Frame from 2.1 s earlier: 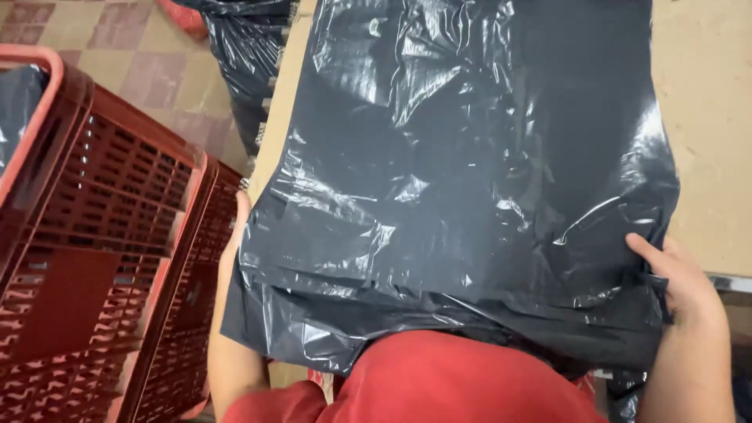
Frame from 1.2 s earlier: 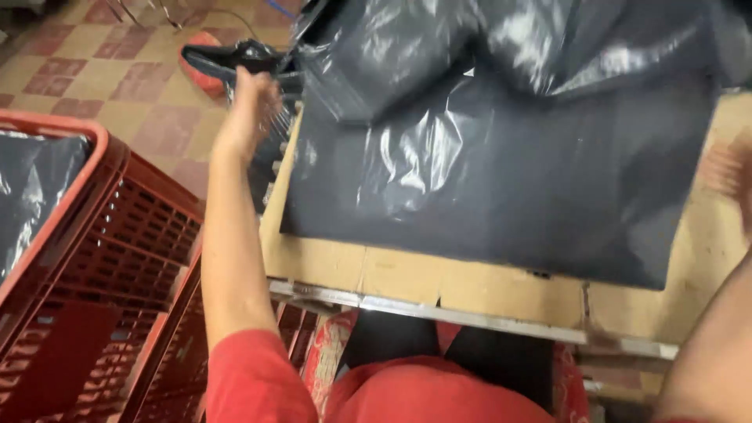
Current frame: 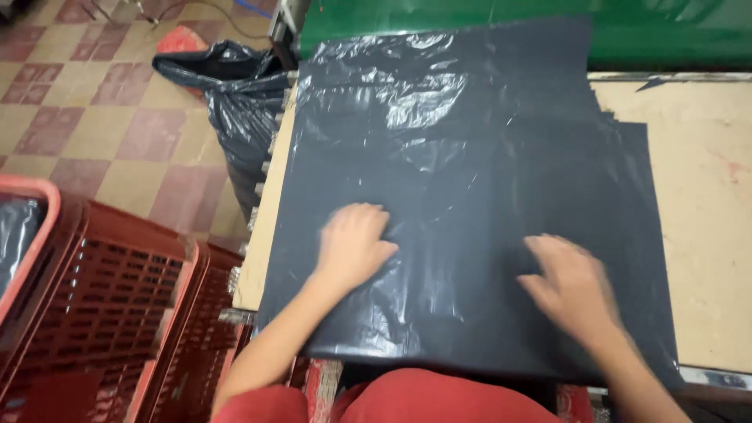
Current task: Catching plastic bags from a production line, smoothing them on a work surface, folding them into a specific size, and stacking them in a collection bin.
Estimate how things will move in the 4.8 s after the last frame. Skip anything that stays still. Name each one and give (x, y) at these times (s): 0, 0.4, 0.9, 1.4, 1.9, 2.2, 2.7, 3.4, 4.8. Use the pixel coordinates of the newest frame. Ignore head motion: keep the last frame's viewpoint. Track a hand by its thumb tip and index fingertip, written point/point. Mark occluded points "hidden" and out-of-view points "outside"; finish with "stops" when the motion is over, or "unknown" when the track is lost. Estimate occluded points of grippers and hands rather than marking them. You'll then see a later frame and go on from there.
black plastic bag stack: (464, 206) (466, 201) (460, 179) (452, 179) (450, 175) (466, 173) (461, 225) (464, 226) (467, 230)
left hand: (383, 245)/(370, 241) (440, 150)/(426, 125) (466, 152)/(457, 124) (459, 147)/(447, 119) (456, 148)/(444, 119) (442, 146)/(436, 118) (320, 152)/(319, 148) (324, 110)/(323, 102) (426, 244)/(417, 205)
right hand: (525, 278)/(530, 241) (520, 151)/(542, 130) (537, 61)/(581, 59) (575, 52)/(580, 57) (554, 55)/(567, 50) (580, 64)/(603, 33) (619, 180)/(595, 185) (557, 112)/(561, 110) (445, 231)/(455, 199)

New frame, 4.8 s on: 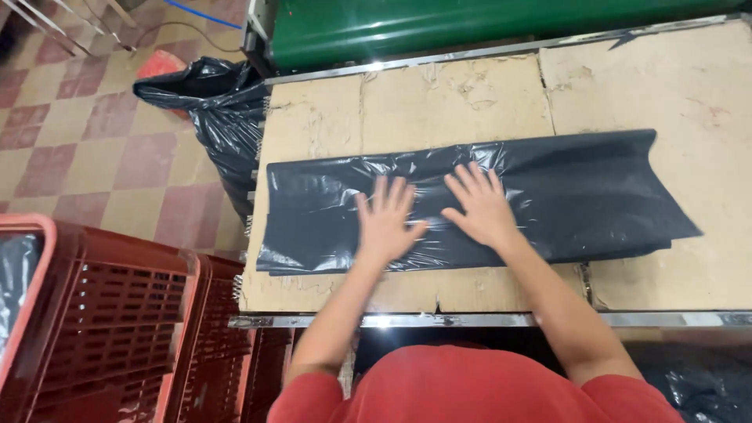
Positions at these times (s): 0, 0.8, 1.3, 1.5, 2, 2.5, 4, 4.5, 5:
black plastic bag stack: (464, 206) (449, 204) (466, 220) (476, 237) (530, 196) (531, 209) (543, 203) (374, 131) outside
left hand: (425, 225)/(412, 189) (378, 277)/(381, 252) (354, 328)/(351, 327) (430, 305)/(424, 298) (439, 199)/(434, 200) (538, 149)/(509, 133) (557, 136)/(549, 119) (242, 81)/(199, 42) outside
right hand: (443, 210)/(448, 177) (650, 235)/(654, 238) (407, 316)/(404, 272) (416, 329)/(416, 303) (545, 259)/(534, 253) (650, 192)/(669, 179) (546, 230)/(561, 187) (421, 223)/(428, 186) outside

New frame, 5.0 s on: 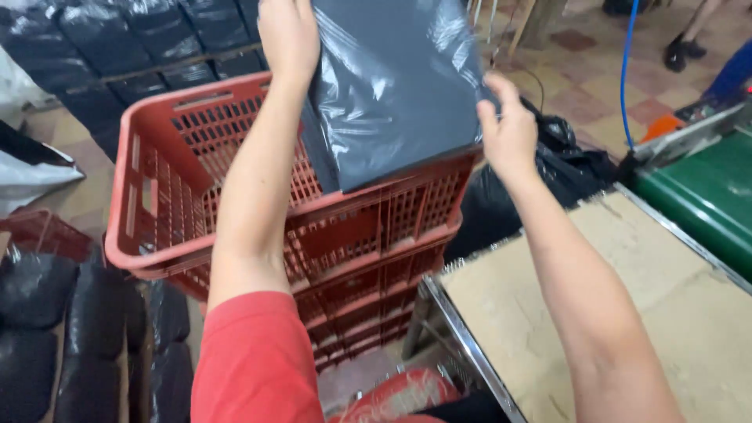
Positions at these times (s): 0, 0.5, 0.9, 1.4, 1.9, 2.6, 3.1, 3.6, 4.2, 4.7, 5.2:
black plastic bag stack: (394, 82) (367, 121) (361, 124) (390, 132) stops
left hand: outside/(299, 0) (390, 78)/(364, 52) (415, 114)/(377, 85) (480, 107)/(485, 56) (661, 400)/(665, 386) (703, 372)/(691, 373) (693, 371)/(686, 372) stops
right hand: (485, 103)/(489, 79) (387, 164)/(385, 144) (371, 174)/(380, 172) (647, 399)/(674, 368) outside outside stops

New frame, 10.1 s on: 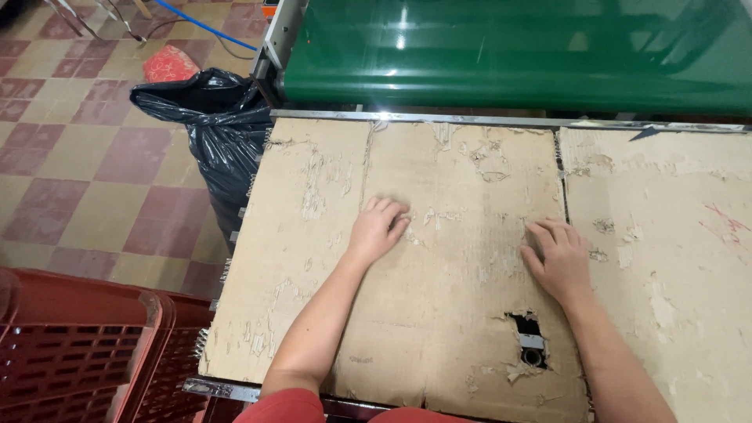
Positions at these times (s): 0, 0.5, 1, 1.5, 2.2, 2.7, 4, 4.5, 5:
black plastic bag stack: outside outside outside (459, 61) outside (436, 334) (434, 328) (447, 260) (432, 216)
left hand: (406, 222)/(407, 214) (414, 231)/(413, 210) (423, 118)/(424, 121) (382, 98)/(387, 117) (258, 321)/(273, 307) (278, 113)/(245, 167) (341, 339)/(321, 322) (443, 213)/(439, 191) (439, 211)/(437, 183)
right hand: (521, 245)/(526, 226) (512, 249)/(522, 225) (483, 269)/(493, 232) (485, 260)/(494, 229) (594, 279)/(592, 280) (707, 347)/(696, 337) (537, 366)/(553, 326) (454, 219)/(453, 194) (548, 123)/(583, 122)

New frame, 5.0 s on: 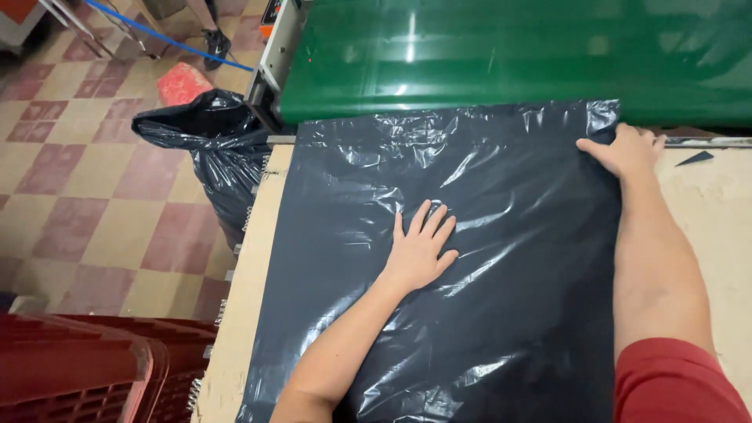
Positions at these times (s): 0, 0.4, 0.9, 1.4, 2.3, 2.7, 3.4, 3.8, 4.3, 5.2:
black plastic bag stack: (447, 264) (447, 270) (468, 339) (455, 353) (452, 304) (449, 363) (453, 346) (455, 365) outside (570, 406)
left hand: (455, 251)/(453, 219) (453, 245)/(449, 216) (382, 238)/(373, 213) (256, 230)/(266, 222) (267, 210)/(259, 208) (273, 380)/(273, 371) (390, 352)/(371, 297) (326, 386)/(328, 375) (413, 366)/(423, 373) (532, 306)/(513, 269)
right hand: (576, 142)/(616, 140) (588, 155)/(600, 138) (657, 248)/(661, 246) (630, 245)/(613, 222) (667, 221)/(676, 220) (626, 416)/(618, 406) (525, 312)/(551, 277) (404, 391)/(410, 345) outside outside

